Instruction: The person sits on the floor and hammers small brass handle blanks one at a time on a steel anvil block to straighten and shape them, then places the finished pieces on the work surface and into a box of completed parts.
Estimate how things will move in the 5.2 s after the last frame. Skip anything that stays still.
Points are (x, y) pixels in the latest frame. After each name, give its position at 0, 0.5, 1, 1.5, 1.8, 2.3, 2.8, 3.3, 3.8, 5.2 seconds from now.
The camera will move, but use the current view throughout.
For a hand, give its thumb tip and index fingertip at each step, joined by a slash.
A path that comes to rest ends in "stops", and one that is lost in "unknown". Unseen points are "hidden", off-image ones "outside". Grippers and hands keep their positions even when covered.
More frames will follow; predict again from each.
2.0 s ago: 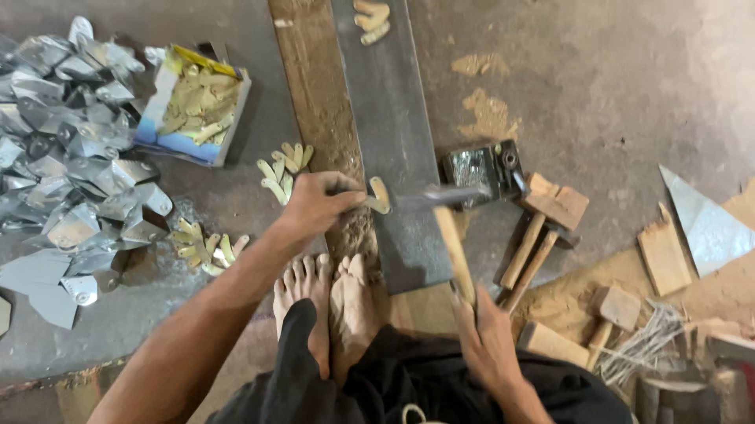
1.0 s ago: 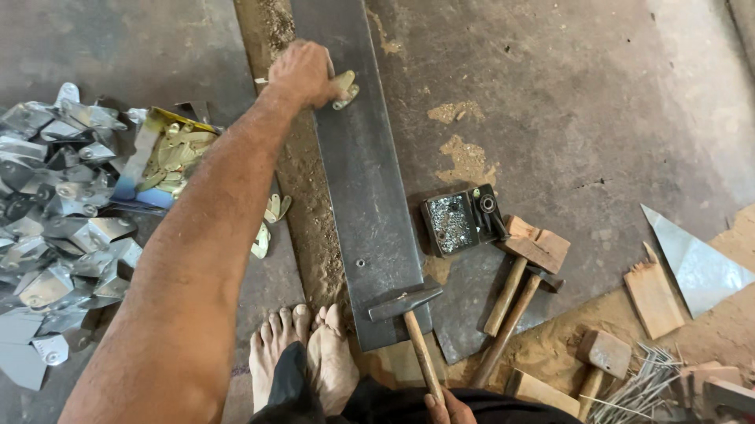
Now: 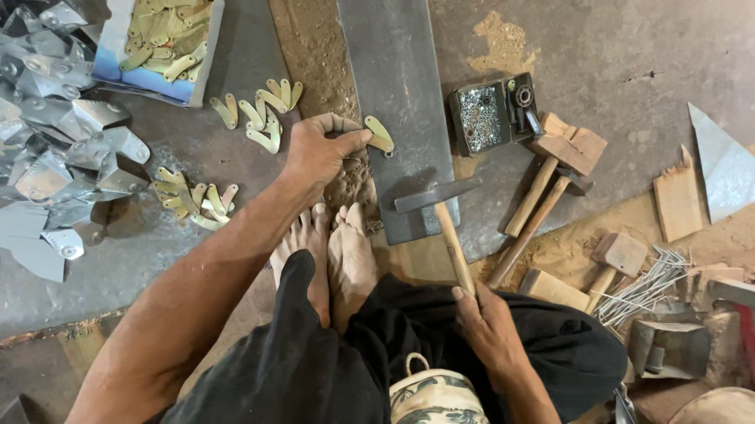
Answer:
steel hammer with wooden handle: (446, 226) (675, 239) (482, 207) (448, 221) (444, 220) (448, 218) (453, 216) (458, 213) (546, 204) (449, 237)
folded brass handle blank: (380, 135) (380, 138) (384, 137) (257, 8) outside hidden hidden hidden hidden hidden
hinged brass handle blank: outside outside outside outside outside (374, 9) (347, 89) (381, 133) (384, 138) (401, 258)
left hand: (367, 135)/(360, 135) (370, 137)/(364, 134) (373, 137)/(365, 137) (277, 12)/(270, 1) outside (377, 2)/outside (333, 97)/(337, 93) (369, 137)/(367, 135) (372, 144)/(369, 140) (389, 254)/(381, 276)
right hand: (458, 290)/(457, 303) (524, 282)/(526, 278) (468, 248)/(476, 243) (455, 283)/(447, 288) (451, 276)/(446, 277) unknown

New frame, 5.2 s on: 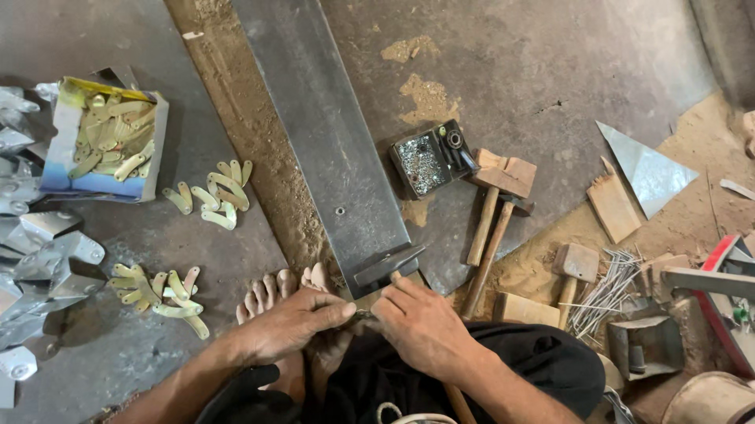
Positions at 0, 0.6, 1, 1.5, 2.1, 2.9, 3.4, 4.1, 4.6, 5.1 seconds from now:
hinged brass handle blank: (363, 313) (243, 260) (179, 254) (195, 250) (210, 255) (207, 243) (219, 243) hidden hidden hidden
small steel nut: (341, 211) (349, 199) hidden hidden hidden (434, 161) stops
round steel bearing: (454, 139) (454, 139) (454, 139) (454, 139) (454, 139) (475, 158) (491, 145) (456, 128) hidden hidden
left hand: (351, 311)/(349, 335) (244, 270)/(231, 271) (170, 257)/(166, 252) (182, 247)/(185, 236) (192, 256)/(199, 244) (190, 243)/(195, 233) (202, 241)/(208, 234) unknown
right hand: (379, 325)/(383, 315) (353, 203)/(359, 191) (424, 181)/(422, 163) (446, 154)/(448, 134) (456, 167)/(461, 154) (471, 156)/(482, 143) (484, 138)/(492, 136) (458, 119)/(465, 113) (623, 232)/(623, 233) (602, 223)/(604, 219)

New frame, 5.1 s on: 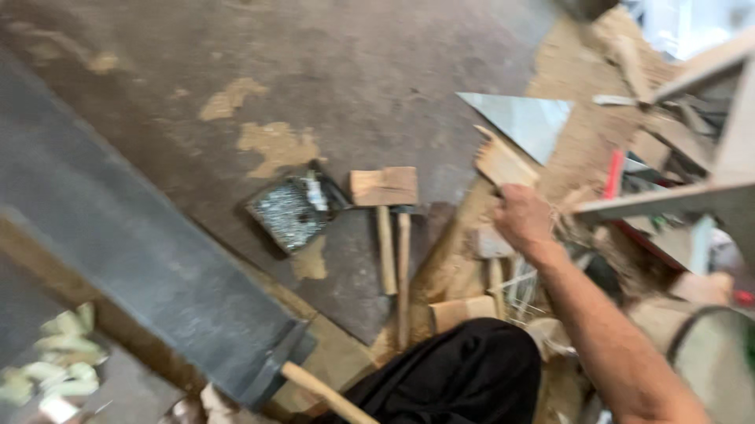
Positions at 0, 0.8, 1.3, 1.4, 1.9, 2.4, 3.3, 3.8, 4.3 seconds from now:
hinged brass handle blank: hidden (124, 379) (150, 376) (132, 368) (143, 359) (158, 334) (113, 344) (110, 347) (150, 338)
right hand: (497, 206)/(498, 199) (328, 174)/(336, 173) (587, 277)/(605, 273) (541, 256)/(555, 250) (280, 214)/(265, 196) (304, 210)/(302, 208) (201, 326)/(193, 326) (187, 344)/(183, 337) (320, 372)/(334, 350)

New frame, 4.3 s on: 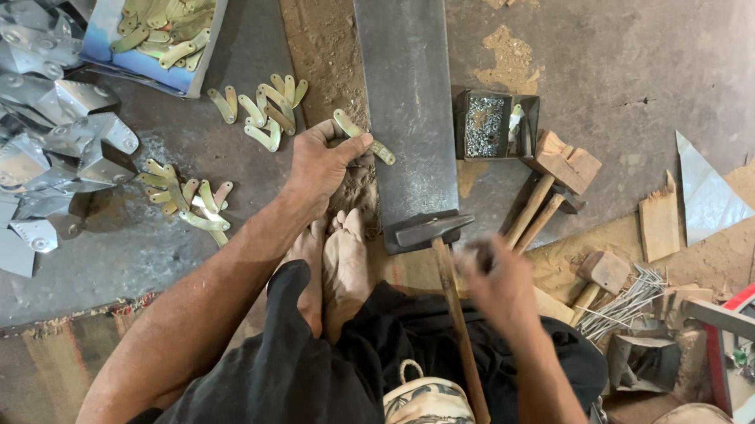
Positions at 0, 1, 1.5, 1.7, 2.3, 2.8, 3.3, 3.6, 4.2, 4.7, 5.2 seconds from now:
steel hammer with wooden handle: (445, 264) (433, 193) (456, 251) (456, 251) (456, 251) (456, 251) (460, 238) (484, 213) (483, 230) (433, 201) (494, 212)
hinged brass handle blank: (363, 137) (360, 135) (364, 162) (355, 158) (352, 131) (365, 145) (365, 147) (365, 149) (367, 144) (365, 144) (371, 139)
left hand: (368, 136)/(364, 137) (367, 140)/(359, 141) (352, 174)/(363, 150) (351, 161)/(347, 140) (355, 132)/(352, 133) (370, 146)/(364, 146) (371, 149)/(364, 149) (370, 148)/(364, 151) (369, 147)/(362, 151) (368, 148)/(360, 153) (374, 141)/(360, 144)
right hand: (458, 256)/(472, 250) (447, 240)/(448, 243) (488, 270)/(478, 259) (485, 237)/(480, 230) (393, 169)/(393, 159) (466, 261)/(472, 248) (460, 287)/(476, 277) (474, 255)/(477, 252) (472, 253)/(464, 256) (442, 248)/(457, 242) (475, 252)/(480, 247)

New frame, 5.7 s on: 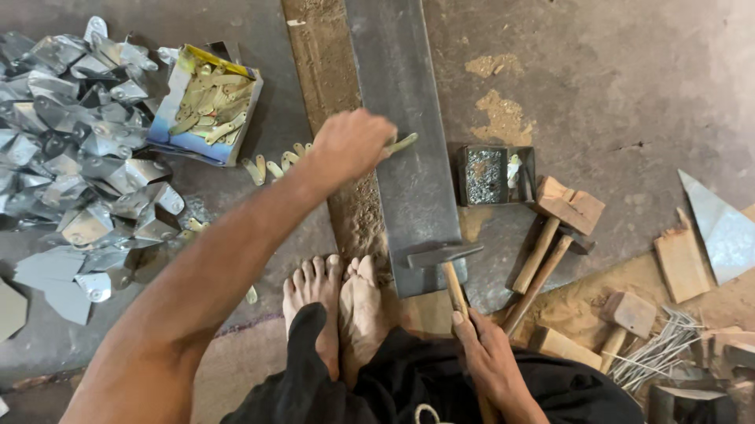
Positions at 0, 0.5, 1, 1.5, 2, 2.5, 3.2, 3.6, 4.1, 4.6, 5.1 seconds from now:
steel hammer with wooden handle: (453, 280) (455, 296) (455, 296) (455, 296) (455, 296) (455, 296) (455, 296) (462, 281) (440, 257) (442, 259) (461, 303)
hinged brass handle blank: (294, 163) (290, 161) (256, 135) (354, 234) (402, 304) (375, 208) (376, 210) (376, 210) (377, 210) (373, 211) (374, 216)
left hand: (386, 155)/(383, 149) (307, 192)/(311, 187) (246, 136)/(246, 123) (347, 236)/(348, 222) (383, 316)/(393, 307) (371, 201)/(369, 204) (373, 203)/(370, 203) (374, 205)/(370, 205) (375, 203)/(370, 206) (370, 209)/(370, 209) (363, 229)/(372, 218)
right hand: (461, 319)/(456, 323) (514, 314)/(508, 304) (446, 244)/(442, 243) (408, 230)/(412, 231) (420, 322)/(431, 334) (475, 290)/(472, 296) (477, 332)/(477, 335) (464, 344)/(478, 337) (463, 307)/(475, 298) (461, 317)/(463, 320) (510, 308)/(503, 297)

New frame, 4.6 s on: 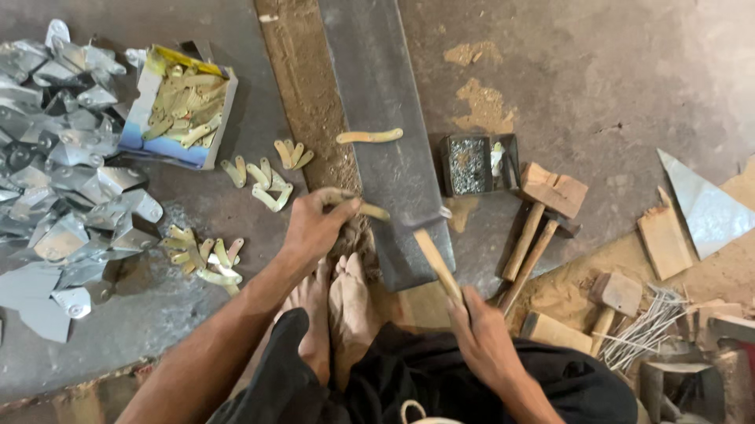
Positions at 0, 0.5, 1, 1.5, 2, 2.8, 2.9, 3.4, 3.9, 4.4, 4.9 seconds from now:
steel hammer with wooden handle: (429, 250) (450, 292) (450, 292) (450, 292) (450, 292) (428, 236) (423, 228) (431, 234) (424, 242) (447, 284) (449, 286)
hinged brass handle blank: (359, 206) (358, 210) (340, 192) (348, 193) (358, 202) (359, 201) (359, 201) (359, 201) (355, 197) (383, 136) (375, 135)
left hand: (355, 203)/(355, 204) (349, 224)/(357, 213) (343, 195)/(344, 197) (351, 194)/(351, 197) (364, 203)/(362, 206) (367, 203)/(363, 205) (367, 203)/(363, 204) (367, 202)/(361, 205) (362, 202)/(354, 200) (379, 124)/(375, 112) (281, 214)/(279, 196)
right hand: (452, 306)/(455, 310) (500, 294)/(493, 284) (413, 224)/(409, 221) (399, 205)/(394, 198) (462, 318)/(466, 302) (445, 280)/(451, 270) (447, 273)/(450, 265) (451, 279)/(450, 274) (440, 285)/(443, 279) (478, 319)/(473, 311) (501, 301)/(501, 284)

